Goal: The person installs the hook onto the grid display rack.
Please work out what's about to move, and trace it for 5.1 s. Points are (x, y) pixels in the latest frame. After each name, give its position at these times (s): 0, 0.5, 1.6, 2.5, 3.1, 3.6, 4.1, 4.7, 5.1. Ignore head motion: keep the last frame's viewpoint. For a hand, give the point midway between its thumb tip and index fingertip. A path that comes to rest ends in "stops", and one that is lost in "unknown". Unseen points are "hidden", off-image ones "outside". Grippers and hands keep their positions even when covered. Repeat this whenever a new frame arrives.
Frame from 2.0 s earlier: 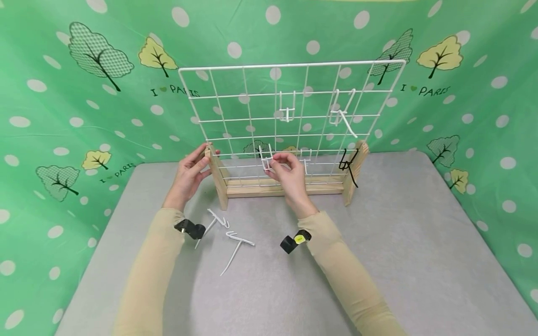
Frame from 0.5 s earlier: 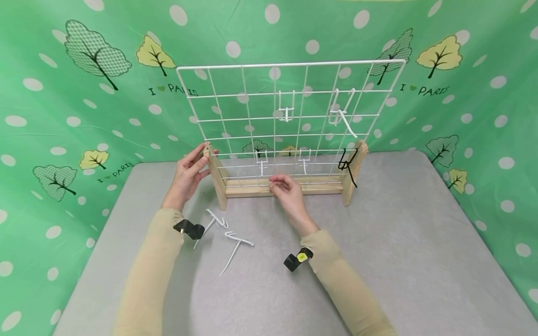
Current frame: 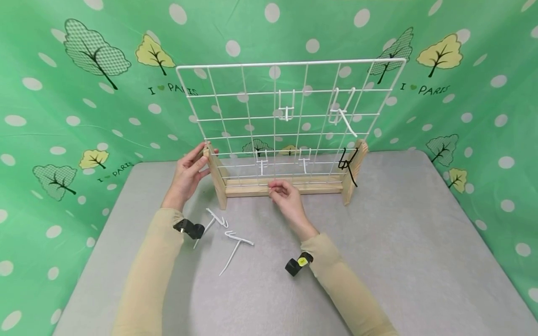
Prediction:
long white wire hook: (239, 242) (239, 242) (239, 242) (239, 242) (238, 242) (240, 239) (246, 240) stops
right hand: (266, 190) (263, 200) (251, 222) (241, 238) (234, 243) (237, 239) (244, 239) (246, 239) (248, 236)

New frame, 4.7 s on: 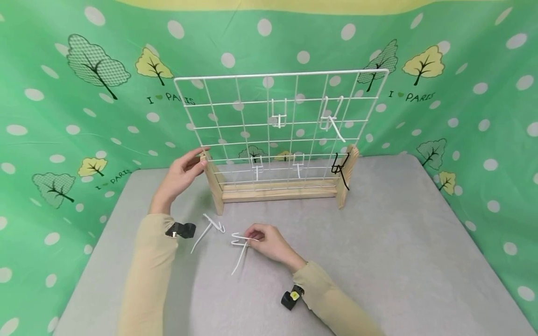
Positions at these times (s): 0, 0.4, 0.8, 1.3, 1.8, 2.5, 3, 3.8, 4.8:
long white wire hook: (245, 244) (246, 242) (248, 236) (250, 228) (250, 221) (252, 210) (251, 207) (247, 200) (246, 182)
right hand: (243, 242) (244, 240) (247, 233) (249, 226) (250, 217) (252, 207) (251, 204) (248, 196) (248, 175)

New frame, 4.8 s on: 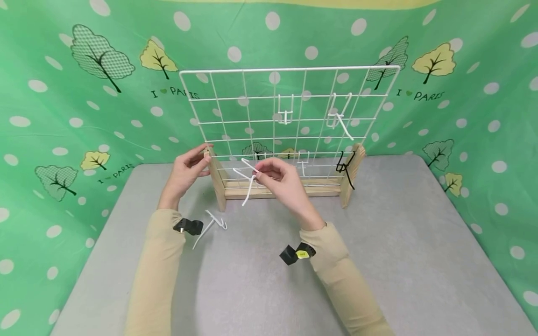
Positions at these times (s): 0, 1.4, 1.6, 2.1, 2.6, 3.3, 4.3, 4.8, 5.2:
long white wire hook: (250, 179) (246, 155) (245, 152) (244, 139) (240, 129) (236, 117) (233, 111) (232, 120) (235, 121)
right hand: (252, 173) (248, 148) (247, 144) (247, 132) (243, 123) (239, 111) (237, 107) (235, 118) (238, 124)

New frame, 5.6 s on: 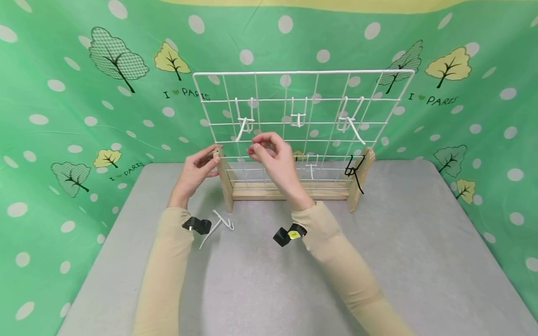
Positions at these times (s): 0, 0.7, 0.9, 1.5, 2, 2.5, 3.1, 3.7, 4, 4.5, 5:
right hand: (250, 143) (249, 162) (248, 167) (247, 182) (245, 193) (243, 204) (240, 223) (233, 238) (230, 240) (225, 236) (221, 237)

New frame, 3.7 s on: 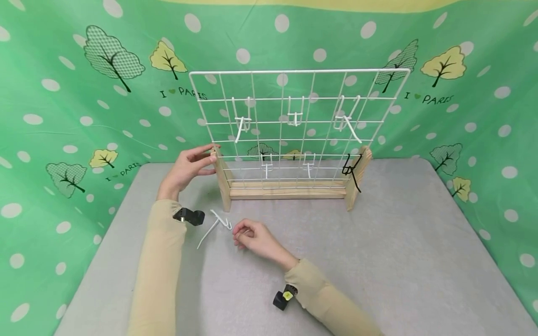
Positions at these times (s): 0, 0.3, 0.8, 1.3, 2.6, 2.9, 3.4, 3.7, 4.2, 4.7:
right hand: (231, 238) (228, 239) (223, 236) (219, 237) (217, 228) (214, 228) (214, 230) (214, 236) (211, 240) (221, 230)

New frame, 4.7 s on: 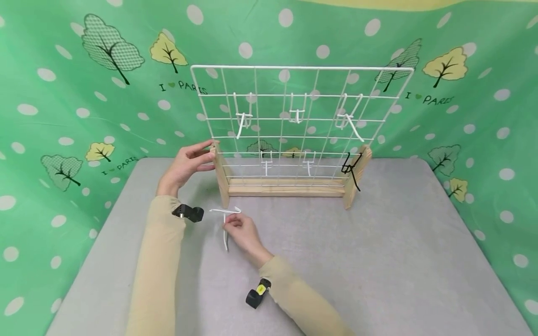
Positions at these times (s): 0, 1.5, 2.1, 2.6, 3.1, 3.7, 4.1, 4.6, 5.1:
long white wire hook: (225, 216) (245, 206) (249, 197) (244, 190) (237, 185) (234, 177) (234, 174) (233, 169) (231, 167)
right hand: (219, 227) (242, 216) (246, 205) (239, 198) (233, 193) (230, 184) (229, 180) (229, 175) (228, 172)

